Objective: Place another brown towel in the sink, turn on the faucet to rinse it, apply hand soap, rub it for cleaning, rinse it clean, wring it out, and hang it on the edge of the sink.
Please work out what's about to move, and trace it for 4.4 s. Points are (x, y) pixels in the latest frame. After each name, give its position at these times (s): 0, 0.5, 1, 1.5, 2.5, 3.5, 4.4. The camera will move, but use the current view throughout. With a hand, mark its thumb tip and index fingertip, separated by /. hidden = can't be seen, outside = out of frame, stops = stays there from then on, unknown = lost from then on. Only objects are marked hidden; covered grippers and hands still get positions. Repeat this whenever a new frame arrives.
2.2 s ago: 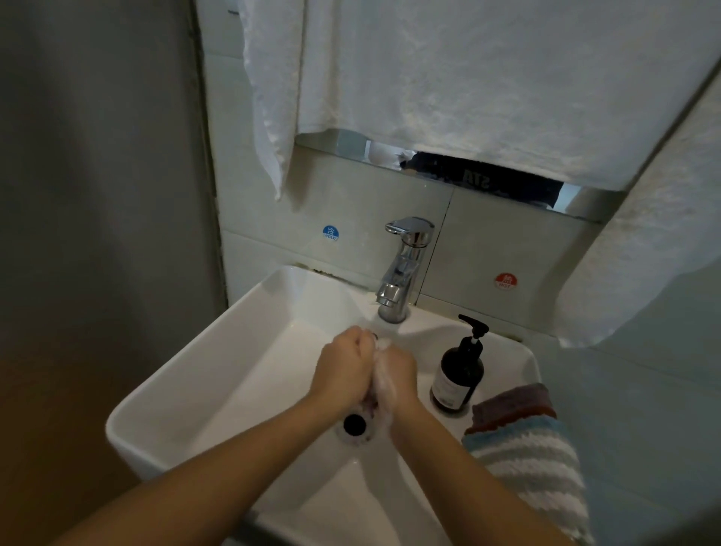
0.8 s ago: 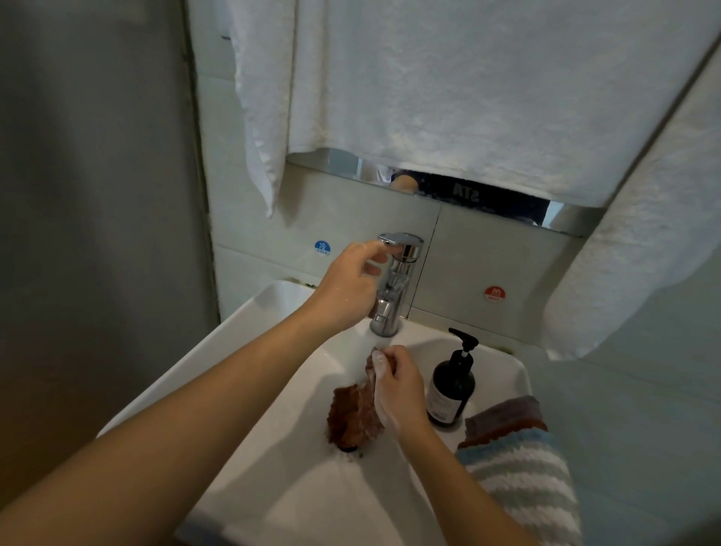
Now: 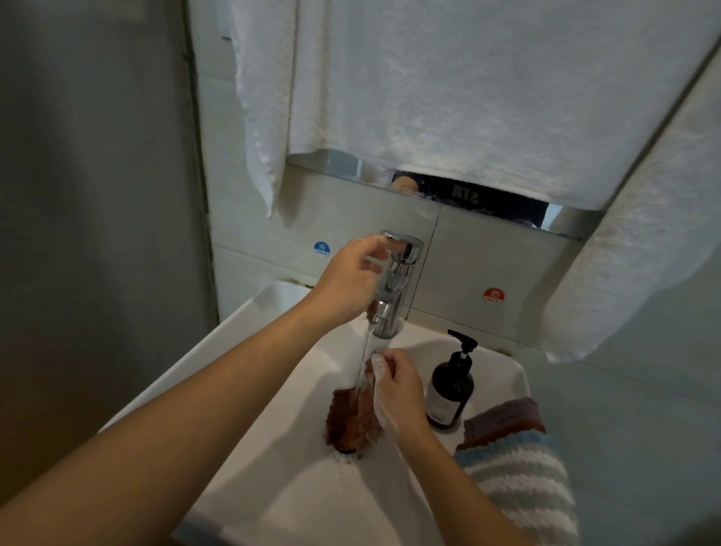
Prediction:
small brown towel: (353, 415) (360, 397) (345, 416) (355, 395) (375, 354) (359, 350) (351, 362)
left hand: (365, 272)/(399, 241) (338, 412)/(351, 392) (346, 335)/(351, 356) (338, 337)/(343, 352) (373, 356)/(376, 373) (350, 336)/(352, 347) (346, 328)/(352, 347)
right hand: (375, 353)/(368, 364) (387, 344)/(374, 353) (370, 369)/(343, 379) (355, 360)/(341, 382) (396, 336)/(378, 348) (368, 347)/(351, 355) (351, 375)/(339, 395)

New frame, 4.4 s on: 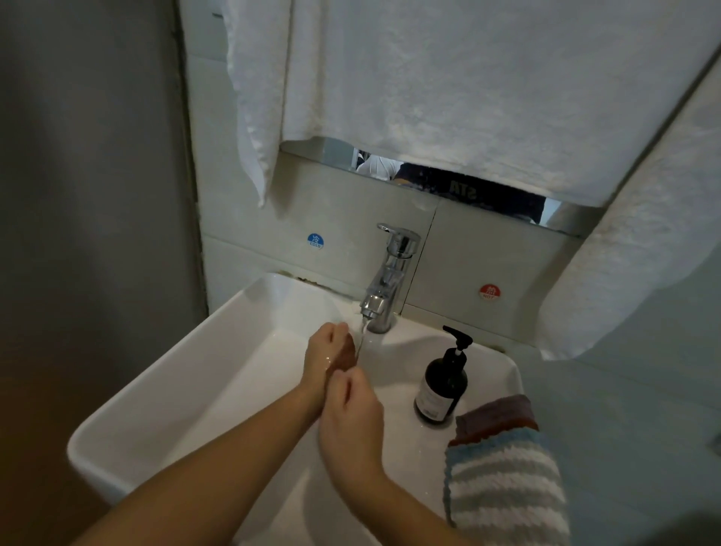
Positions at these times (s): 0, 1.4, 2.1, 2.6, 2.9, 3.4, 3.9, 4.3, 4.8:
small brown towel: (344, 358) (349, 389) (354, 370) (367, 349) (349, 353) (364, 354) (364, 356) (347, 361) (367, 361)
left hand: (339, 323)/(345, 343) (344, 349)/(367, 350) (343, 345)/(335, 357) (351, 349)/(355, 362) (337, 343)/(342, 356) (356, 348)/(358, 361) (362, 332)/(369, 354) (351, 332)/(358, 351) (367, 332)/(379, 353)
right hand: (344, 371)/(331, 392) (366, 338)/(348, 350) (401, 335)/(393, 348) (359, 350)/(354, 357) (350, 355)/(338, 357) (374, 344)/(365, 346) (375, 356)/(362, 363) (366, 347)/(352, 356) (389, 340)/(377, 348)

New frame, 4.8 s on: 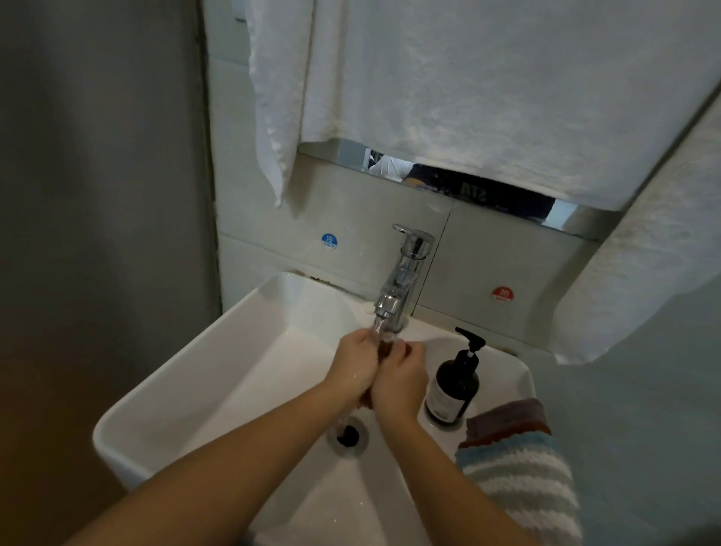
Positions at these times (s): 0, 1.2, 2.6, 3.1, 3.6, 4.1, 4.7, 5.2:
small brown towel: (379, 360) (373, 367) (371, 372) (350, 368) (365, 362) (373, 358) (371, 358) (383, 405)
left hand: (379, 331)/(391, 352) (371, 343)/(376, 366) (365, 345)/(374, 353) (342, 326)/(352, 359) (357, 340)/(372, 368) (364, 333)/(370, 348) (361, 336)/(368, 353) (359, 289)/(360, 263)
right hand: (401, 340)/(389, 347) (393, 344)/(379, 353) (385, 358)/(370, 361) (362, 357)/(347, 370) (381, 344)/(371, 351) (379, 349)/(369, 356) (379, 352)/(365, 356) (385, 342)/(383, 354)

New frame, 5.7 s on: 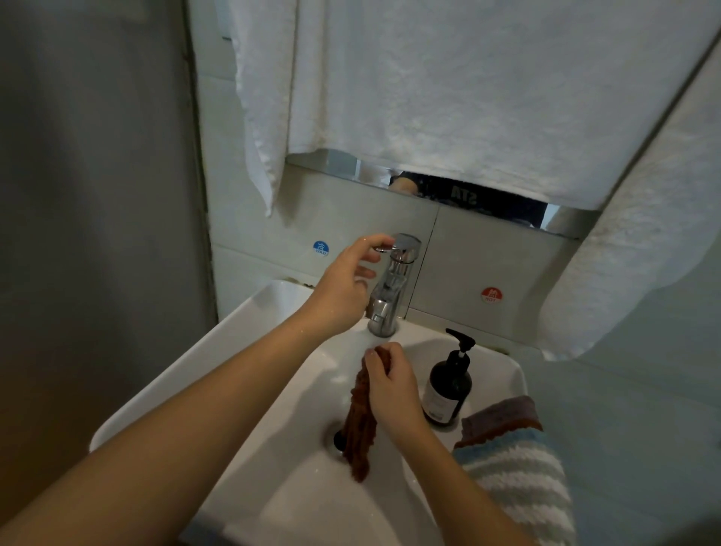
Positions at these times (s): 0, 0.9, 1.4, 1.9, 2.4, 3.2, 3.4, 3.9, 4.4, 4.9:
small brown towel: (362, 417) (355, 390) (357, 387) (363, 395) (358, 403) (362, 411) (363, 412) (369, 387) (367, 390) (370, 382)
left hand: (357, 283)/(393, 238) (359, 347)/(356, 370) (353, 355)/(351, 378) (361, 340)/(366, 358) (363, 351)/(361, 374) (361, 349)/(365, 376) (359, 349)/(365, 375) (361, 355)/(370, 355) (363, 352)/(374, 373) (368, 345)/(374, 373)
right hand: (371, 350)/(367, 360) (368, 358)/(353, 369) (357, 363)/(349, 378) (376, 356)/(366, 363) (375, 351)/(366, 365) (367, 363)/(354, 378) (373, 360)/(359, 378) (383, 347)/(362, 369) (373, 352)/(362, 366) (375, 346)/(360, 363)

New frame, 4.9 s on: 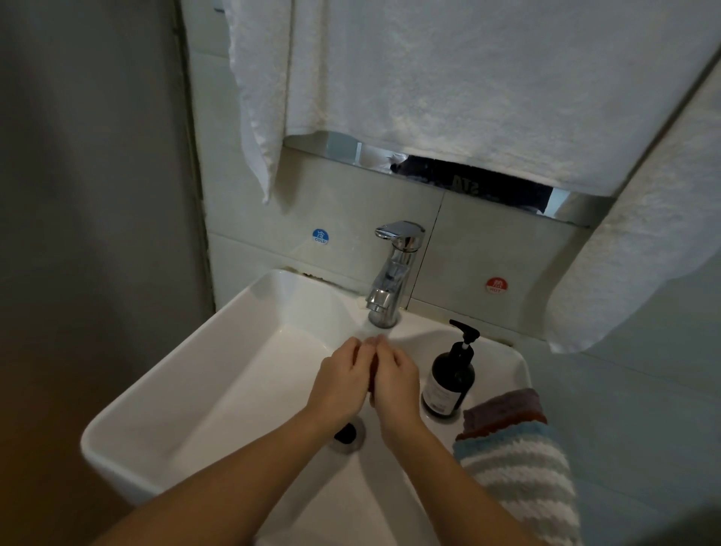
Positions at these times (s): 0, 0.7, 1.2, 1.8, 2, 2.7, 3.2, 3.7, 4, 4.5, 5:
small brown towel: (372, 374) hidden hidden (367, 373) (367, 369) (375, 256) (397, 166) (405, 166) (425, 149) (463, 208) (571, 492)
left hand: (370, 337)/(376, 365) (362, 334)/(371, 364) (369, 338)/(375, 362) (363, 336)/(357, 351) (355, 334)/(356, 343) (324, 206)/(325, 210) (333, 118)/(361, 112) (329, 162)/(381, 93) (351, 153)/(398, 75) (383, 210)/(422, 136) (492, 476)/(525, 413)
right hand: (376, 338)/(362, 355) (370, 345)/(352, 363) (376, 345)/(359, 361) (366, 343)/(367, 358) (368, 354)/(373, 350) (456, 222)/(436, 222) (518, 144)/(475, 133) (505, 148)/(487, 121) (501, 158)/(516, 101) (556, 226)/(555, 161) (680, 538)/(657, 464)

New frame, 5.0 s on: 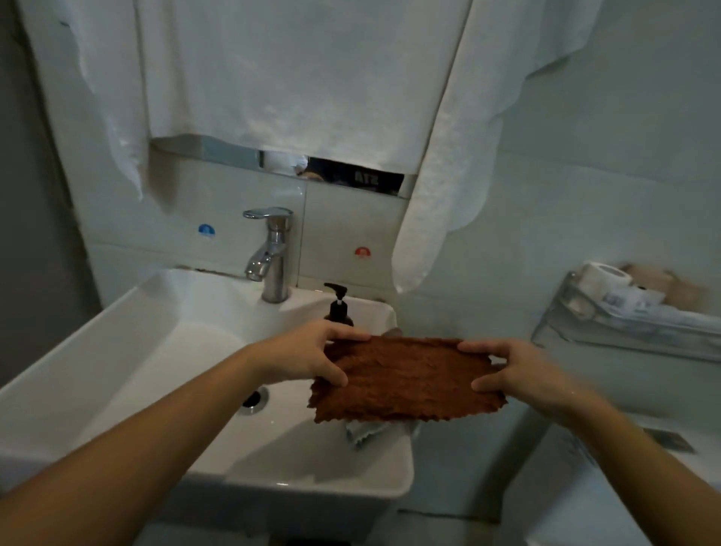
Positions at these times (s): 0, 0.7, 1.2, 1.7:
small brown towel: (406, 379) (390, 419) stops
left hand: (350, 381)/(373, 334) (368, 410)/(373, 363) (385, 428)/(382, 391) (391, 438)/(386, 396)
right hand: (471, 390)/(455, 347) (428, 426)/(424, 396) (416, 423)/(417, 391) (404, 426)/(396, 403)

